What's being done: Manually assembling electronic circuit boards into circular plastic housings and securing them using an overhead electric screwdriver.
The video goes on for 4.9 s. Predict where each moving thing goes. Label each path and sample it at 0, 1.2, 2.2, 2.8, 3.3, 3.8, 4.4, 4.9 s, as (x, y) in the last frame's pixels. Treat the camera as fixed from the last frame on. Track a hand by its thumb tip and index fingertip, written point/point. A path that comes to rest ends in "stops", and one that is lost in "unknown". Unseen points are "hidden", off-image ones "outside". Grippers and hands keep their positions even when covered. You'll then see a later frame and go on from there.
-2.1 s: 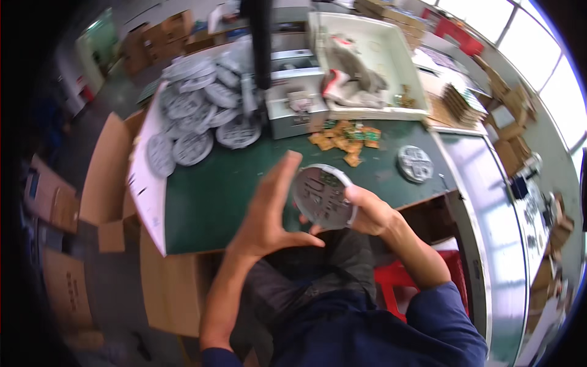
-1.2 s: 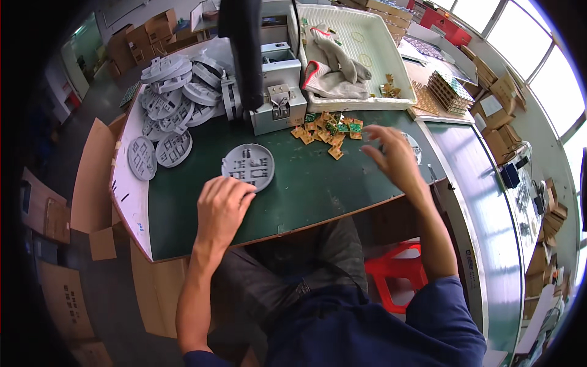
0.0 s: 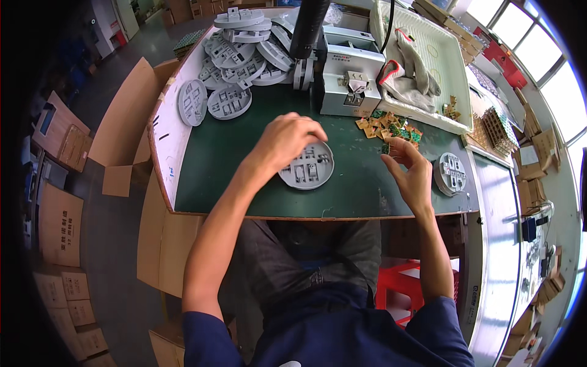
round grey plastic housing: (306, 164) (326, 162) (326, 162) (326, 162) (326, 162) (326, 162) (325, 167) (324, 168)
small green circuit board: (386, 148) (351, 164) (330, 187) (355, 169) (354, 177) (356, 164) (321, 146) (322, 151)
left hand: (316, 140)/(319, 137) (341, 174)/(341, 157) (329, 176)/(326, 157) (334, 176)/(337, 154) (340, 181)/(343, 170) (334, 183)/(327, 158) (340, 193)/(308, 135) (339, 196)/(311, 143)
right hand: (383, 158)/(387, 141) (351, 176)/(357, 153) (339, 195)/(335, 171) (352, 180)/(350, 159) (352, 185)/(347, 165) (352, 175)/(346, 156) (330, 152)/(324, 137) (340, 162)/(329, 145)

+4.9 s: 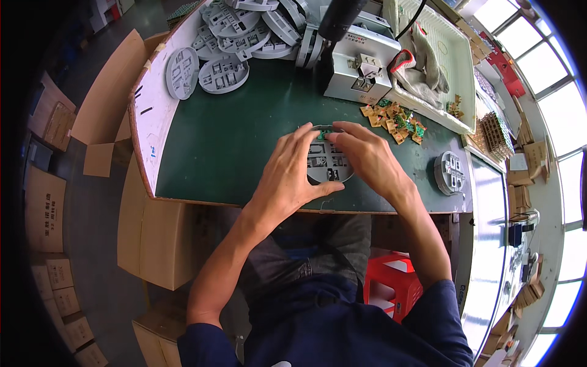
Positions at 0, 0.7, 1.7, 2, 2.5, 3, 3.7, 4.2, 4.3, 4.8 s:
black electric screwdriver: (341, 18) (368, 3) (416, 42) (395, 47) (380, 48) (367, 42) outside stops
round grey plastic housing: (327, 155) (336, 157) (338, 154) (338, 155) (338, 155) (337, 156) (370, 164) (498, 150) (499, 149) (474, 171)
small green circuit board: (324, 136) (325, 136) (325, 136) (325, 136) (325, 136) (325, 136) (345, 125) hidden hidden hidden
left hand: (338, 186)/(313, 126) (338, 184)/(315, 135) (334, 186)/(314, 135) (338, 185)/(313, 135) (335, 186)/(315, 135) (335, 185)/(315, 134) (345, 190)/(326, 104) outside outside outside
right hand: (342, 150)/(332, 130) outside (374, 39)/(378, 16) (347, 54)/(350, 26) (330, 64)/(335, 60) (319, 60)/(325, 45) (389, 129)/(345, 120) (465, 158)/(477, 126) (464, 158)/(485, 130) (431, 185)/(452, 147)

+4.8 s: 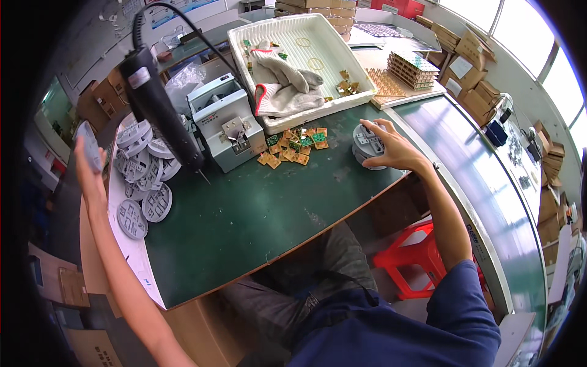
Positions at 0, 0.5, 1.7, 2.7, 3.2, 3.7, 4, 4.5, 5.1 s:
round grey plastic housing: (371, 139) (394, 130) (408, 253) stops
round grey plastic housing: (362, 156) (393, 142) hidden hidden hidden hidden hidden hidden hidden
round grey plastic housing: (90, 147) (190, 215) (249, 223) (234, 229) (234, 229) (234, 229) (240, 227) stops
small green circuit board: hidden hidden (302, 158) (267, 209) (286, 201) (285, 212) (265, 187) (247, 201) (248, 203)
left hand: (84, 137)/(87, 132) (156, 214)/(185, 195) (237, 217)/(223, 199) (276, 215)/(262, 211) (270, 218)/(268, 208) (272, 225)/(266, 215) (272, 234)/(227, 197) (279, 237)/(228, 200) (280, 235)/(239, 207)
right hand: (366, 169)/(362, 121) (395, 149)/(399, 108) (304, 166)/(307, 157) (278, 221)/(259, 204) (290, 213)/(276, 196) (288, 222)/(275, 205) (274, 197)/(264, 180) (257, 205)/(244, 194) (272, 202)/(251, 197)

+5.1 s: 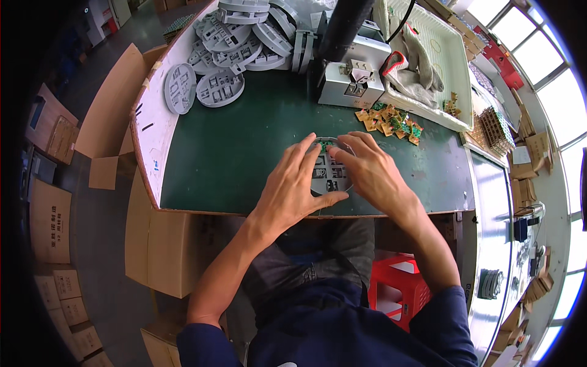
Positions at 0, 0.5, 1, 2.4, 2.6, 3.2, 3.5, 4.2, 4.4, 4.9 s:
black electric screwdriver: (345, 28) (380, 26) (393, 15) (373, 60) (370, 61) (390, 28) outside stops
round grey plastic housing: (328, 167) (332, 166) (328, 167) (331, 166) (333, 166) (335, 169) (339, 175) (443, 170) (444, 173) (453, 177)
round grey plastic housing: (244, 6) (244, 6) (244, 6) (244, 6) (244, 6) (244, 6) (244, 6) (244, 6) (247, 10) (230, 49)
left hand: (341, 196)/(317, 145) (344, 197)/(315, 146) (343, 198)/(317, 146) (343, 198)/(318, 144) (343, 198)/(319, 143) (337, 204)/(318, 135) (340, 211)/(324, 139) (249, 5)/outside (259, 19)/outside (246, 65)/(229, 30)
right hand: (352, 160)/(337, 142) outside (374, 10)/(375, 14) (325, 78)/(332, 65) (323, 83)/(329, 70) (355, 49)/(371, 28) (369, 144)/(349, 130) (444, 175)/(447, 157) (436, 184)/(440, 167) (401, 137)/(406, 122)

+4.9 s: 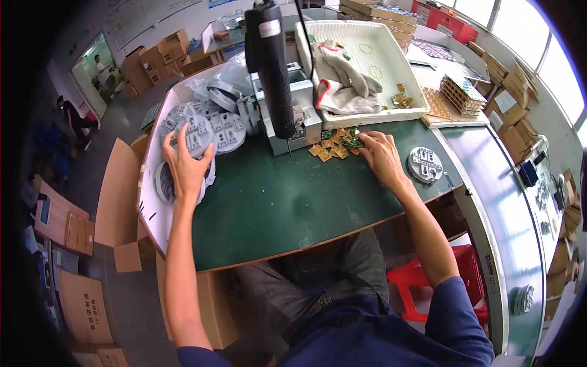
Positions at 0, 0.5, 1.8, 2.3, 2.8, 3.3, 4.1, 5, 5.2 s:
round grey plastic housing: (193, 136) (213, 168) (300, 205) stops
round grey plastic housing: (179, 181) hidden (221, 179) stops
small green circuit board: (359, 142) (362, 150) (315, 195) (318, 197) (306, 179) (301, 193) (298, 184) stops
left hand: (209, 145)/(185, 122) (237, 181)/(199, 160) (305, 203)/(302, 194) (302, 207)/(301, 198) (292, 207)/(286, 195) (293, 207)/(286, 202) (324, 224)/(280, 185) (325, 224)/(288, 187) (324, 223)/(287, 188)
right hand: (363, 150)/(362, 135) (362, 156)/(363, 143) (317, 205)/(309, 187) (317, 208)/(307, 189) (314, 192)/(306, 175) (303, 204)/(294, 186) (307, 189)/(299, 175) (322, 194)/(304, 183) (320, 191)/(305, 184)

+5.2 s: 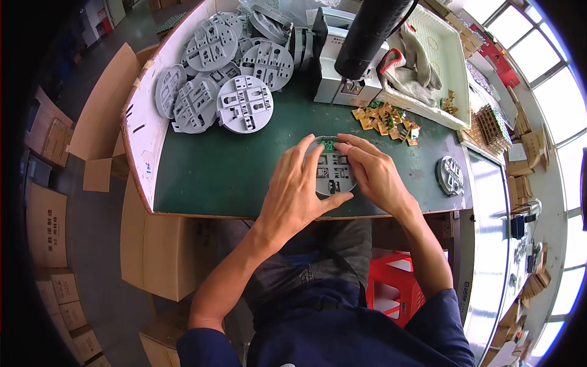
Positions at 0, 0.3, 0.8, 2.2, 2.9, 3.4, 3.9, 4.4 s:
black electric screwdriver: (370, 34) (370, 34) (370, 34) (407, 56) (380, 58) (372, 49) (395, 6) (395, 6)
round grey plastic housing: (330, 166) (330, 166) (332, 166) (332, 167) (332, 167) (331, 166) (314, 159) (361, 176)
small green circuit board: (328, 146) (327, 146) (329, 146) (329, 146) (329, 146) (329, 146) (307, 130) (370, 152)
left hand: (345, 196)/(320, 142) (345, 196)/(319, 143) (345, 193)/(318, 143) (346, 195)/(317, 145) (345, 194)/(318, 144) (343, 193)/(318, 141) (333, 194)/(287, 123) (346, 215)/(346, 128)
right hand: (353, 159)/(339, 145) (353, 159)/(339, 147) (360, 65)/(368, 39) (365, 52)/(366, 29) (334, 65)/(343, 68) (330, 55)/(335, 53) (383, 77)/(383, 48) (406, 161)/(364, 141)

